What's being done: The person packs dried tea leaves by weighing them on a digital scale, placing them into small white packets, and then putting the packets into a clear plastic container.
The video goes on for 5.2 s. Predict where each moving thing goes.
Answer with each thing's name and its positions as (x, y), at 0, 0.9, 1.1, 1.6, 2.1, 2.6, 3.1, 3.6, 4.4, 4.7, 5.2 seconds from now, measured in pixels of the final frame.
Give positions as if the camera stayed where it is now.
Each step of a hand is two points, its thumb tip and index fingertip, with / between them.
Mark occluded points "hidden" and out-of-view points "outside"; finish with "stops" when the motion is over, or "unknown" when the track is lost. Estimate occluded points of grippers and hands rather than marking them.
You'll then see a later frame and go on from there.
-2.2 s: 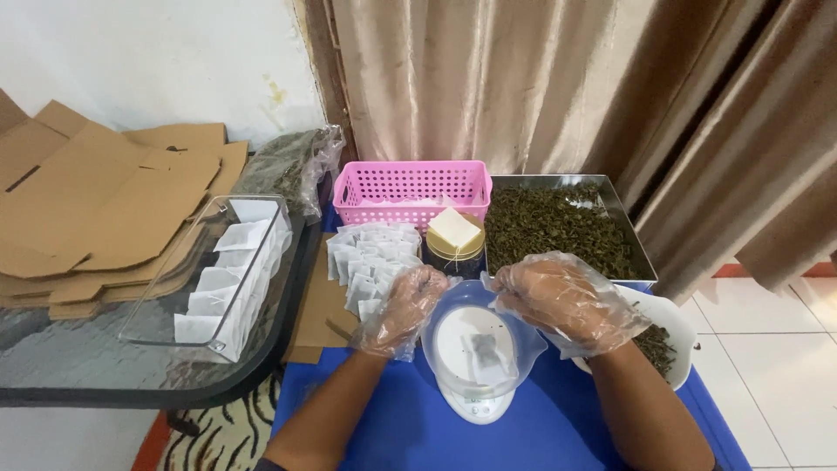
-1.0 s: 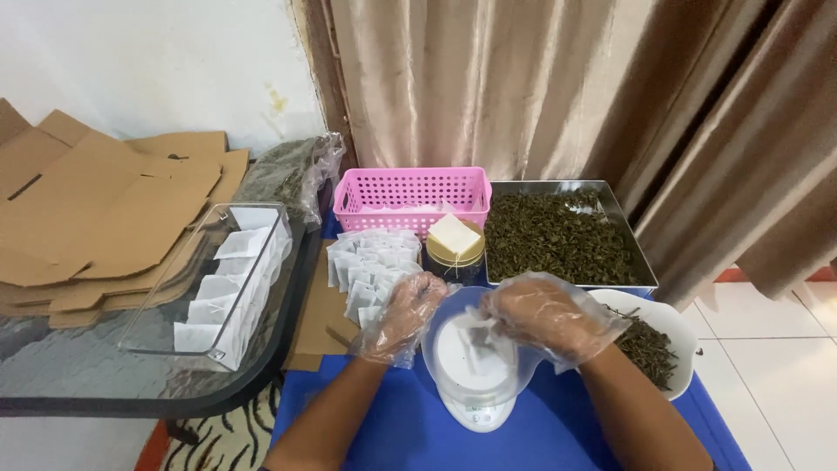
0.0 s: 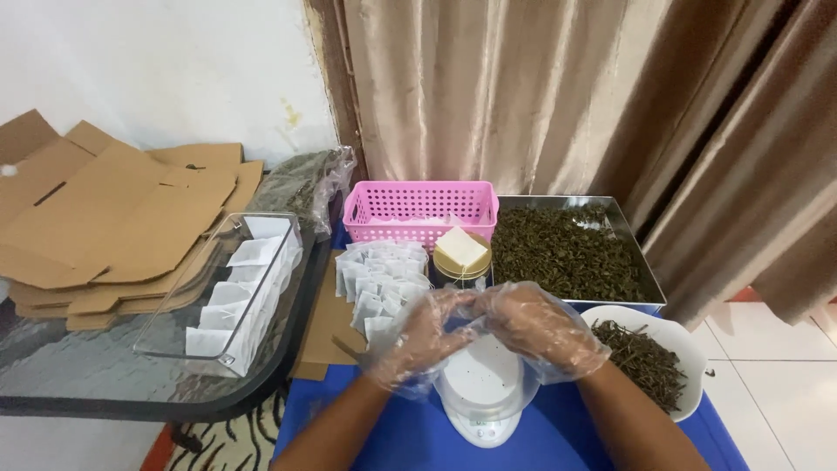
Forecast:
white drawstring tea packet: (462, 249) (462, 249) (462, 249) (462, 249) (462, 249) (462, 249) (462, 249) (461, 253) (463, 318) (464, 318) (469, 326)
left hand: (483, 343)/(488, 306) (414, 267)/(411, 275) (360, 286)/(356, 288) (344, 310)/(342, 312) (354, 310)/(350, 307) (366, 290)/(369, 267) (418, 299)/(430, 291) (417, 303)/(422, 294) (446, 323)/(448, 315) (449, 319)/(451, 308) (455, 320)/(455, 314)
right hand: (484, 310)/(479, 312) (495, 286)/(486, 282) (495, 293)/(485, 286) (491, 306)/(481, 298) (481, 315)/(475, 308) (493, 299)/(496, 300) (505, 277)/(506, 281) (461, 260)/(473, 276) (482, 305)/(469, 295) (491, 317)/(470, 301) (481, 319)/(468, 307)

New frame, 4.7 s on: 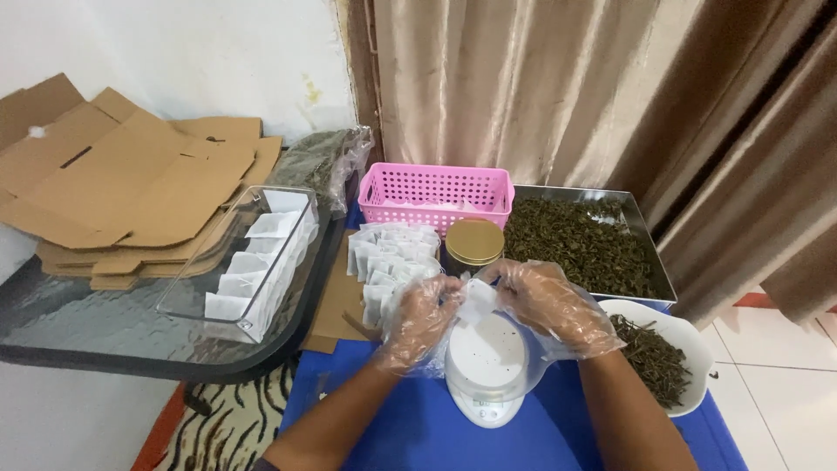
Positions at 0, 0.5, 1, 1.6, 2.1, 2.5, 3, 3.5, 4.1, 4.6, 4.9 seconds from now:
white drawstring tea packet: (476, 301) (481, 310) (485, 312) (485, 310) (485, 316) (481, 319) (478, 314) (478, 318) stops
left hand: (461, 301)/(463, 291) (467, 303)/(467, 298) (472, 311)/(467, 302) (470, 305)/(466, 304) (468, 310)/(469, 309) (465, 308)/(472, 305) (481, 315)/(487, 297) (463, 310)/(470, 310) (468, 303)/(469, 300) (467, 307)/(470, 301) (467, 312)/(473, 308)
right hand: (504, 301)/(484, 284) (494, 303)/(482, 290) (508, 311)/(487, 304) (501, 295)/(499, 298) (489, 306)/(478, 299) (491, 321)/(492, 320) (506, 309)/(505, 317) (492, 324)/(493, 324) (492, 321)/(496, 323) (499, 316)/(495, 313) (500, 310)/(498, 314)

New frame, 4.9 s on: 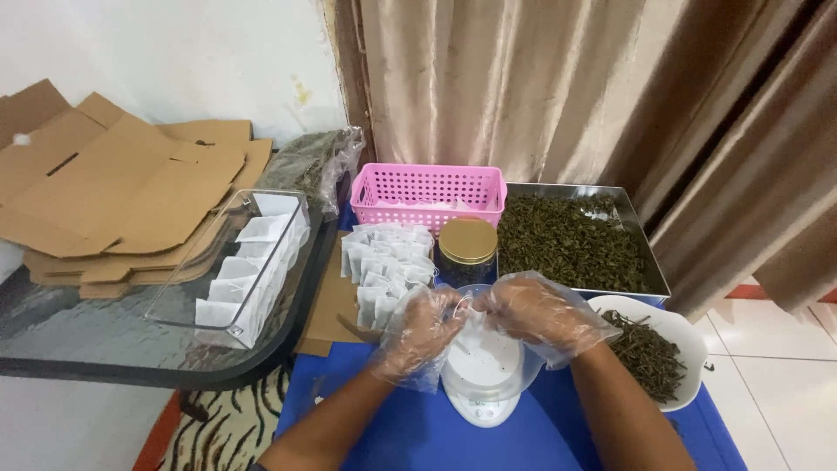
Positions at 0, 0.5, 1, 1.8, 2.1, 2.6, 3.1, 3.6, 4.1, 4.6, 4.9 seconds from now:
right hand: (493, 309)/(491, 313) (549, 267)/(540, 260) (586, 271)/(585, 273) (581, 248)/(582, 248) (581, 250)/(582, 251) (575, 263)/(577, 258) (570, 258)/(567, 260) (591, 249)/(599, 248) (548, 264)/(551, 244) (504, 271)/(496, 245) (545, 241)/(542, 232)

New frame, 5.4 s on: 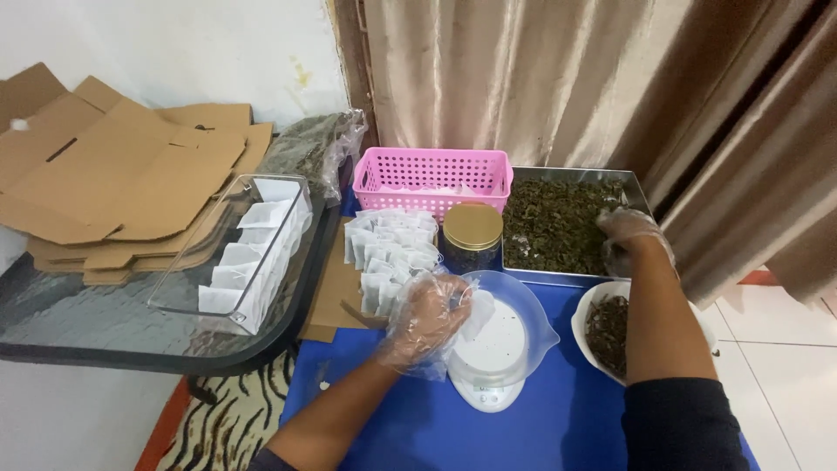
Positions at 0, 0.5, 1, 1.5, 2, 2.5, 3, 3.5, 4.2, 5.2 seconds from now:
right hand: (594, 253)/(617, 211) (598, 210)/(599, 214) (573, 232)/(576, 230) (537, 248)/(534, 243) (495, 288)/(488, 286) (571, 229)/(568, 222) (583, 256)/(571, 245) (574, 223)/(572, 225) (491, 287)/(488, 290) (517, 268)/(504, 282)

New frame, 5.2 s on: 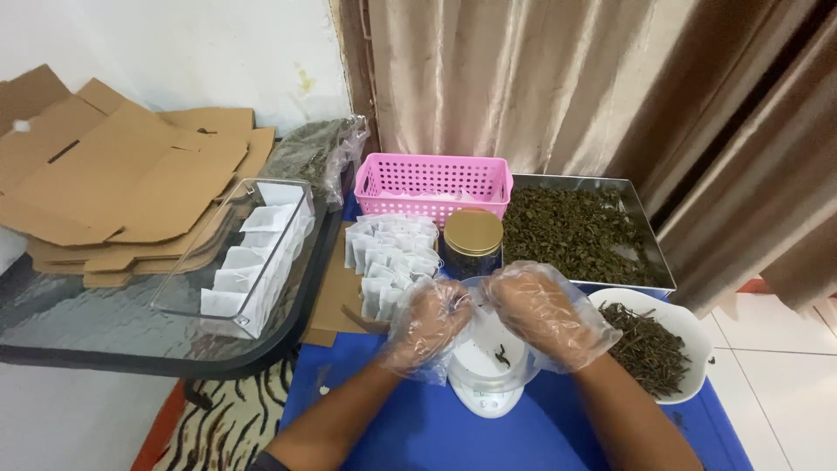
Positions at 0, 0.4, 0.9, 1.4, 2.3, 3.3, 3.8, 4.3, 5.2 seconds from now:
small dried tea sprig: (502, 355) (502, 355) (502, 355) (475, 302) (470, 286) (477, 297) hidden hidden hidden
right hand: (516, 275)/(503, 288) (527, 271)/(501, 276) (506, 276)/(519, 283) (503, 331)/(501, 338) (487, 297)/(483, 297) (484, 309)/(475, 302) (490, 311)/(479, 305) (481, 311)/(475, 311) (524, 284)/(515, 290)

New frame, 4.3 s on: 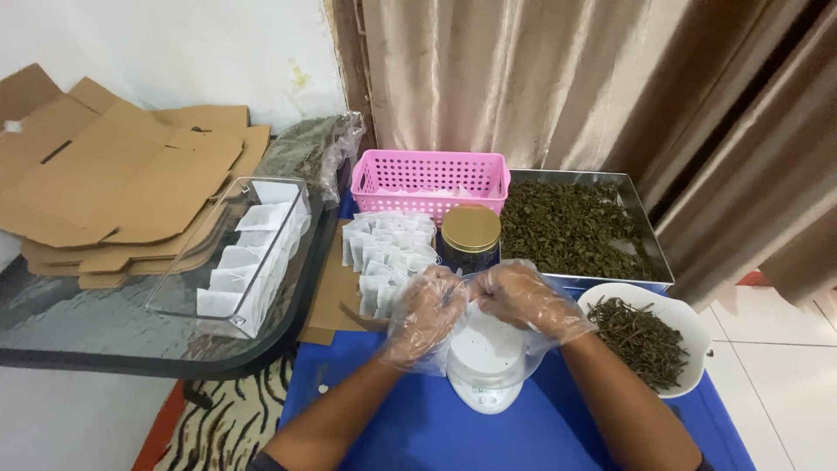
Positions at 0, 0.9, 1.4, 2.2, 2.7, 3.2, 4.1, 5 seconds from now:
right hand: (479, 305)/(472, 306) (522, 278)/(512, 284) (568, 218)/(569, 217) (557, 229)/(558, 226) (578, 224)/(582, 219) (639, 307)/(620, 309) (597, 221)/(610, 225) (569, 233)/(570, 232)

